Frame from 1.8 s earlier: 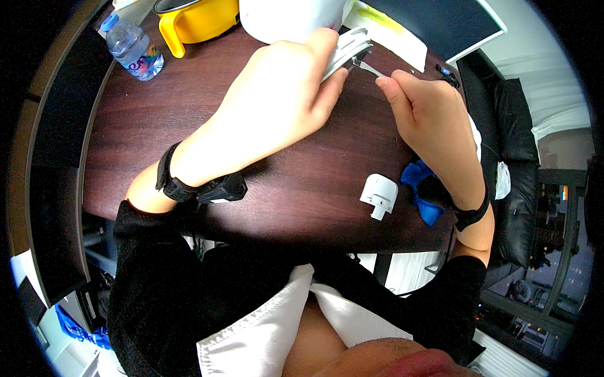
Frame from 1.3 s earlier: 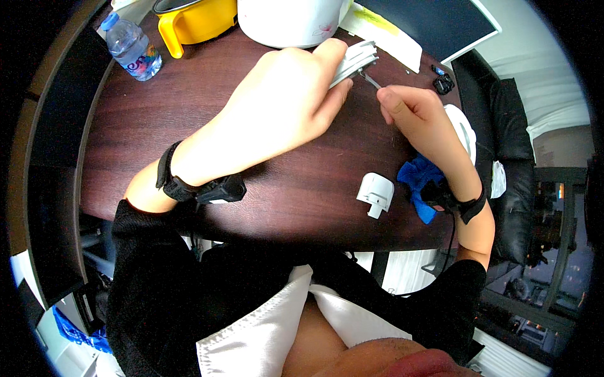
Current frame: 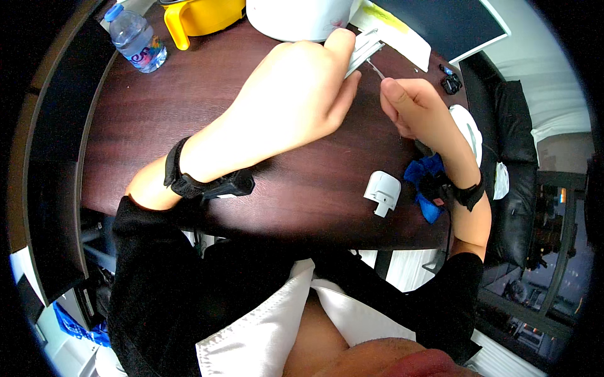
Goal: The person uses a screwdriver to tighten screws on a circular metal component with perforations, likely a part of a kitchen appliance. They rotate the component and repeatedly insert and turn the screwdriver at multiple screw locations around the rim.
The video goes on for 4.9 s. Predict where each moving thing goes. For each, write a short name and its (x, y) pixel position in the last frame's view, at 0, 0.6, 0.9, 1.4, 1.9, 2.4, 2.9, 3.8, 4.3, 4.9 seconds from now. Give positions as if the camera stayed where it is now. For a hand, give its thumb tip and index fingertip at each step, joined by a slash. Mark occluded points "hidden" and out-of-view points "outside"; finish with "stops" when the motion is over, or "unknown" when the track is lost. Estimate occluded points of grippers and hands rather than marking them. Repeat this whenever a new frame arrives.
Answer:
left hand: (354, 78)/(348, 49) (352, 62)/(344, 35) (354, 66)/(346, 36) (355, 63)/(339, 42) (348, 68)/(339, 38) (343, 71)/(335, 37) (347, 63)/(338, 32) (350, 76)/(345, 41) (355, 74)/(347, 43) (355, 72)/(347, 44)
right hand: (379, 82)/(394, 113) (388, 77)/(406, 98) (384, 75)/(405, 94) (381, 74)/(400, 90) (395, 73)/(407, 77) (369, 71)/(388, 100) (376, 82)/(382, 109) (377, 78)/(393, 94) (380, 78)/(394, 121) (383, 79)/(394, 94)

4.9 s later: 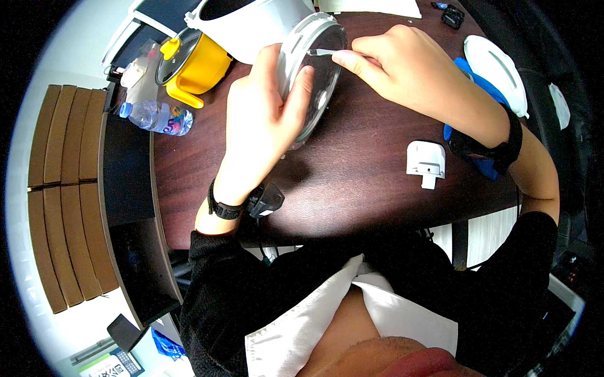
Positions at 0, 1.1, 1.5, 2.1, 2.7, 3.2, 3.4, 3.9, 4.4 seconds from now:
left hand: (311, 70)/(290, 51) (309, 70)/(290, 52) (310, 74)/(289, 53) (314, 77)/(294, 54) (315, 76)/(294, 53) (320, 76)/(293, 53) (315, 79)/(292, 54) (311, 73)/(284, 49) (301, 62)/(279, 46)
right hand: (341, 59)/(369, 65) (340, 63)/(369, 66) (341, 63)/(369, 68) (343, 68)/(377, 73) (346, 66)/(378, 71) (346, 68)/(377, 75) (344, 66)/(376, 73) (332, 58)/(383, 85) (335, 65)/(378, 94)

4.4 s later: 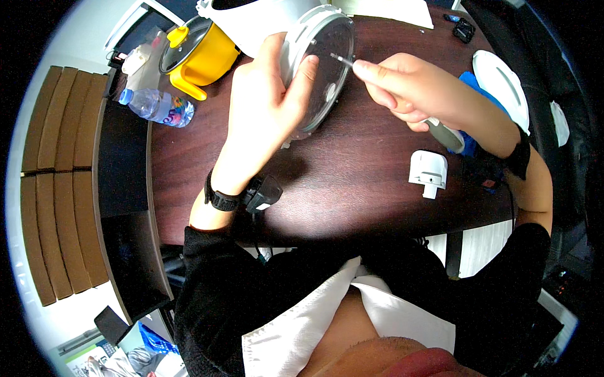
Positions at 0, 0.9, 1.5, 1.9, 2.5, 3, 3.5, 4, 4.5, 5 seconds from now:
left hand: (317, 61)/(295, 43) (321, 67)/(303, 50) (323, 71)/(304, 55) (332, 77)/(306, 61) (339, 85)/(314, 68) (326, 70)/(305, 47) (317, 66)/(294, 53) (322, 73)/(299, 50) (327, 78)/(307, 48) (297, 68)/(276, 53)
right hand: (351, 68)/(391, 101) (353, 63)/(381, 69) (356, 66)/(386, 69) (353, 71)/(389, 81) (368, 69)/(413, 106) (357, 70)/(399, 101) (353, 65)/(385, 70) (349, 71)/(378, 74) (349, 63)/(398, 93) (382, 24)/(401, 63)

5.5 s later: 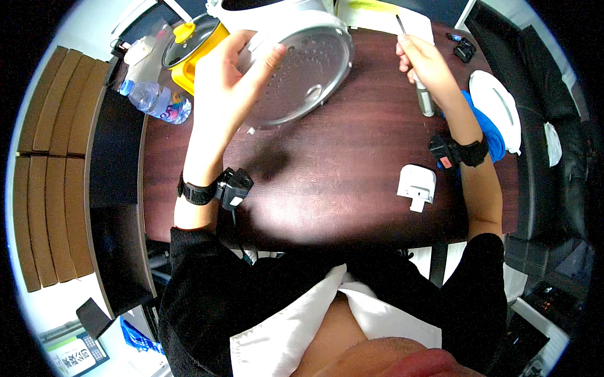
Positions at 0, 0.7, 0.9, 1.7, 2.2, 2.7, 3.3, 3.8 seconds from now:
left hand: (283, 48)/(263, 40) (271, 36)/(256, 33) (275, 36)/(259, 32) (242, 28)/(248, 24) (227, 31)/(236, 25) (231, 33)/(240, 25) (254, 33)/(267, 18) (254, 38)/(266, 20)
right hand: (398, 37)/(395, 53) (377, 88)/(381, 79) (380, 98)/(390, 87) (390, 53)/(385, 62) (379, 51)/(386, 72) (383, 49)/(393, 76) (380, 53)/(393, 79) (380, 57)/(392, 81)

